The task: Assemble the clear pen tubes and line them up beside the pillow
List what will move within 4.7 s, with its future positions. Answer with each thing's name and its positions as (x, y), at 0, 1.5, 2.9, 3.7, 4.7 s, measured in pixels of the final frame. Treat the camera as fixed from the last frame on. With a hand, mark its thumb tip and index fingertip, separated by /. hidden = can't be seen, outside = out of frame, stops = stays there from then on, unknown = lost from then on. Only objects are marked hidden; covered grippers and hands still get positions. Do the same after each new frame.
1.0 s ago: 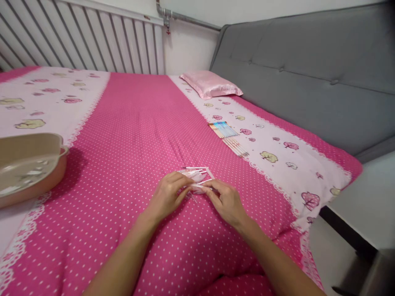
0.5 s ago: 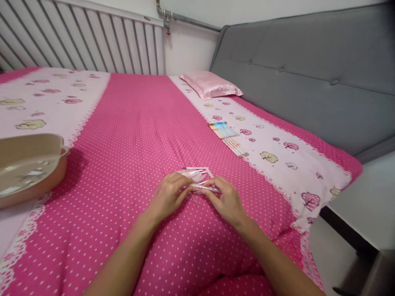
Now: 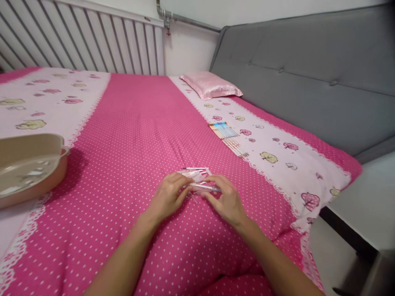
clear pen tube: (206, 187) (200, 186) (203, 186) (203, 187) (185, 169)
left hand: (192, 187)/(195, 183) (192, 187)/(195, 184) (193, 187)/(196, 183) (192, 186)/(195, 185) (195, 179)/(197, 180)
right hand: (203, 192)/(203, 181) (206, 186)/(200, 185) (207, 188)/(203, 186) (205, 188)/(200, 188) (199, 193)/(196, 186)

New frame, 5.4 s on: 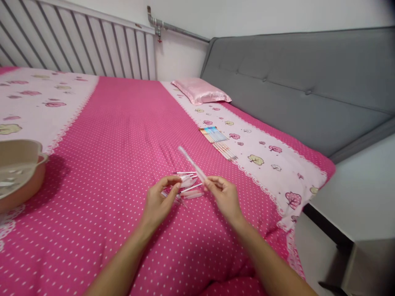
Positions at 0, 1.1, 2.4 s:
clear pen tube: (193, 164) (235, 150) (231, 150)
left hand: (181, 184)/(182, 181) (159, 176)/(155, 177) (159, 176)/(156, 176)
right hand: (206, 181)/(204, 179) (242, 156)/(243, 157) (248, 160)/(249, 157)

